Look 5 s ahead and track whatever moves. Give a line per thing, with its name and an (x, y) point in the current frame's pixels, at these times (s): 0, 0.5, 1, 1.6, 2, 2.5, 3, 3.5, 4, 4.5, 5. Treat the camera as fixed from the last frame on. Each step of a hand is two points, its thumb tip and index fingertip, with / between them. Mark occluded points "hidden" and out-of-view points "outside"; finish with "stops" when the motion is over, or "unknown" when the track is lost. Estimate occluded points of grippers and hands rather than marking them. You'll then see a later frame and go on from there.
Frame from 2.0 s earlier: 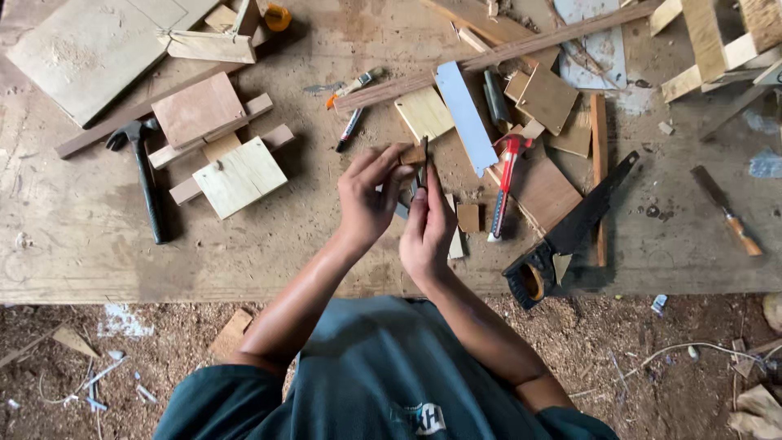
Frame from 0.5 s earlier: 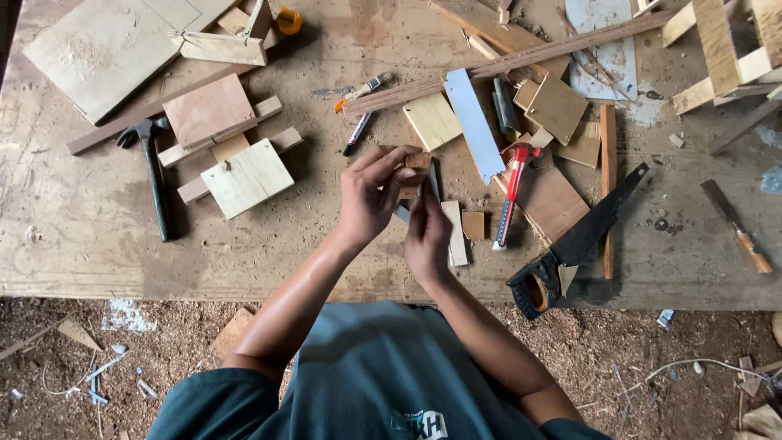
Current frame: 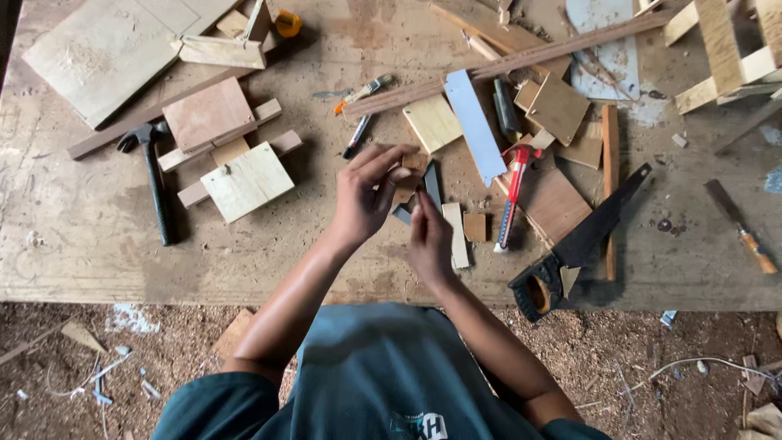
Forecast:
brown wooden toy knife with handle: (409, 175) (397, 170) (402, 168) (402, 170) (405, 177) (405, 174) (410, 184) (411, 189) (354, 234) (311, 289) (297, 273)
dark folded piece of sandpaper: (418, 196) (401, 196) (414, 182) (412, 188) (410, 197) (415, 154) (422, 198) (422, 185) (358, 219) (311, 276) (309, 273)
left hand: (408, 167)/(415, 145) (410, 171)/(399, 128) (411, 175)/(400, 141) (409, 175)/(400, 140) (414, 181)/(402, 145) (413, 189)/(401, 154) (418, 197)/(408, 161) (415, 205)/(408, 171) (359, 251)/(348, 219) (314, 304)/(302, 269) (303, 288)/(292, 251)
right hand: (414, 203)/(415, 183) (400, 208)/(400, 178) (410, 198)/(403, 175) (411, 200)/(410, 166) (407, 201)/(404, 172) (419, 207)/(419, 175) (418, 215)/(415, 185) (424, 229)/(422, 195) (370, 253)/(361, 216) (315, 316)/(315, 278) (317, 303)/(316, 269)

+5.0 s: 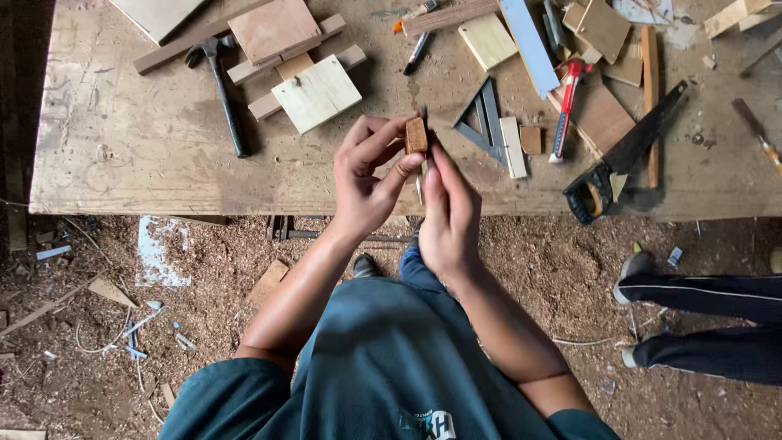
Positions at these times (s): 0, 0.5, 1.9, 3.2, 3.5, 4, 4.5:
brown wooden toy knife with handle: (417, 142) (431, 136) (463, 82) (462, 85) (474, 99) (479, 82) (472, 83)
dark folded piece of sandpaper: (425, 144) (440, 151) (478, 60) (479, 38) outside (489, 32) (491, 20)
left hand: (421, 158)/(413, 116) (429, 150)/(429, 108) (472, 16)/outside (468, 18)/outside (478, 24)/outside (484, 14)/outside (479, 30)/outside
right hand: (435, 174)/(430, 142) (446, 160)/(448, 139) (479, 67)/(487, 63) (488, 58)/(490, 54) (519, 18)/(539, 15) (489, 32)/(504, 35) (493, 52)/(507, 51)

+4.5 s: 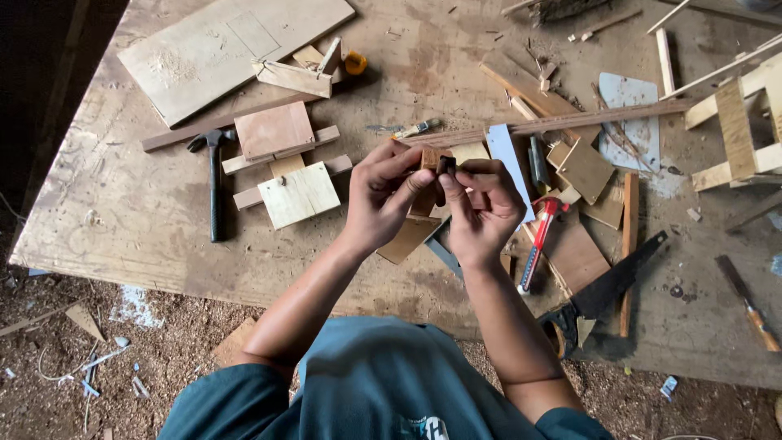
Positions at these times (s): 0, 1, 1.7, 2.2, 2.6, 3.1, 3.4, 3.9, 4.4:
brown wooden toy knife with handle: (420, 214) (426, 201) (418, 222) (409, 216) (414, 215) (407, 199) (415, 194) (426, 192) (442, 193)
dark folded piece of sandpaper: (446, 169) (449, 184) (423, 194) (421, 212) (412, 188) (406, 184) (416, 170) (440, 187) (451, 177)
left hand: (429, 178)/(429, 153) (429, 202)/(425, 180) (428, 226)/(431, 221) (413, 217)/(425, 204) (419, 219)/(422, 216) (417, 202)/(426, 198) (429, 199)/(433, 200) (430, 193)/(442, 187) (448, 191)/(455, 195)
right hand: (445, 191)/(455, 193) (455, 194)/(462, 184) (438, 243)/(432, 207) (427, 244)/(423, 208) (432, 233)/(419, 197) (427, 220)/(416, 184) (437, 206)/(428, 170) (464, 218)/(454, 189) (474, 206)/(466, 173)

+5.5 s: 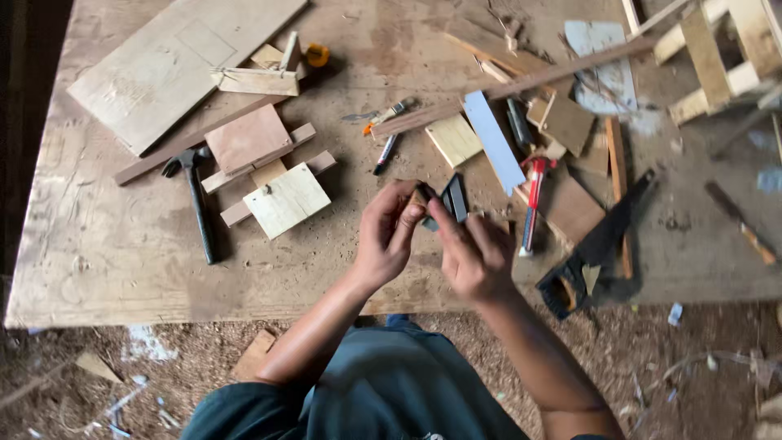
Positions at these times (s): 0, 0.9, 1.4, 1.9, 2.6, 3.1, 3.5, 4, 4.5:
brown wooden toy knife with handle: (415, 200) (422, 204) (466, 215) (462, 217) (453, 213) (444, 199) (433, 239) (442, 235) (450, 221)
dark folded piece of sandpaper: (425, 194) (484, 186) (500, 222) (480, 202) (468, 198) (461, 194) (446, 233) (453, 233) (463, 202)
left hand: (419, 204)/(423, 192) (417, 206)/(424, 188) (472, 219)/(460, 199) (468, 222)/(458, 198) (455, 217)/(452, 196) (441, 209)/(433, 195) (435, 210)/(427, 190) (439, 213)/(434, 193) (448, 217)/(441, 197)
right hand: (448, 230)/(442, 208) (492, 215)/(493, 192) (508, 232)/(505, 202) (490, 224)/(485, 193) (478, 221)/(467, 191) (464, 229)/(453, 206) (448, 240)/(443, 209) (454, 243)/(454, 215) (459, 241)/(466, 207)

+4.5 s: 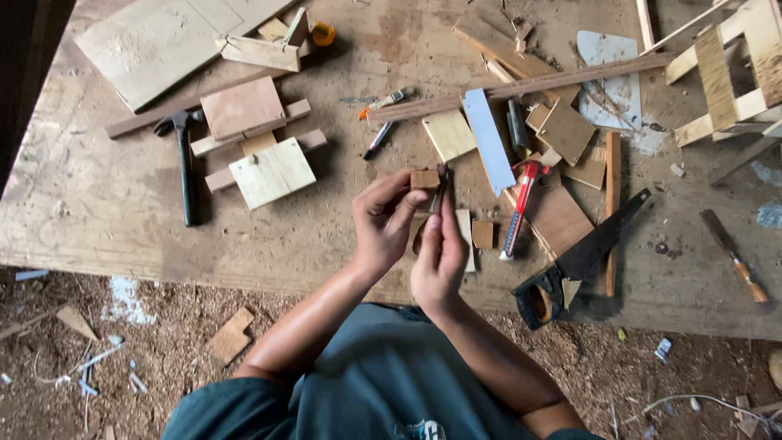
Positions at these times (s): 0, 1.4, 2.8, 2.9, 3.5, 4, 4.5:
brown wooden toy knife with handle: (423, 202) (406, 185) (413, 197) (414, 198) (416, 195) (407, 194) (406, 200)
dark folded piece of sandpaper: (441, 191) (424, 208) (426, 193) (426, 188) (428, 179) (419, 193) (414, 191)
left hand: (421, 197)/(416, 178) (428, 193)/(417, 153) (421, 200)/(412, 167) (417, 197)/(409, 166) (421, 204)/(415, 171) (410, 194)/(402, 160) (409, 196)/(401, 162)
right hand: (433, 229)/(444, 196) (431, 225)/(424, 192) (433, 203)/(432, 194) (434, 204)/(430, 194) (435, 193)/(432, 181) (426, 195)/(427, 190) (421, 190)/(423, 184)

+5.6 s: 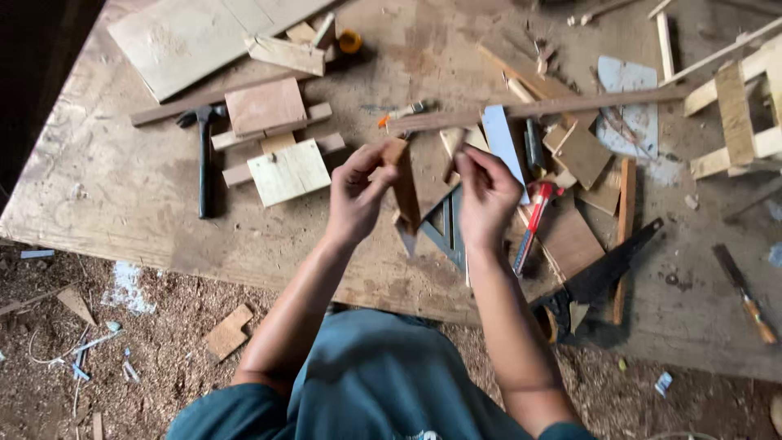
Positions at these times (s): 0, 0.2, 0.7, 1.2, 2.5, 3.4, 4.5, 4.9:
brown wooden toy knife with handle: (404, 202) (389, 189) (396, 179) (392, 180) (397, 202) (393, 211) (412, 198) (427, 194)
dark folded piece of sandpaper: (456, 156) (475, 163) (404, 184) (390, 197) (419, 193) (418, 201) (453, 194) (438, 219)
left hand: (396, 166)/(399, 140) (379, 144)/(387, 125) (395, 148)/(402, 136) (394, 142)/(399, 129) (429, 181)/(419, 133) (408, 183)/(407, 166) (380, 163)/(375, 151) (346, 216)/(350, 218)
right hand: (461, 156)/(466, 149) (480, 164)/(482, 160) (407, 197)/(396, 184) (394, 207)/(391, 198) (419, 202)/(417, 189) (419, 221)/(411, 199) (449, 217)/(457, 188) (444, 233)/(443, 216)

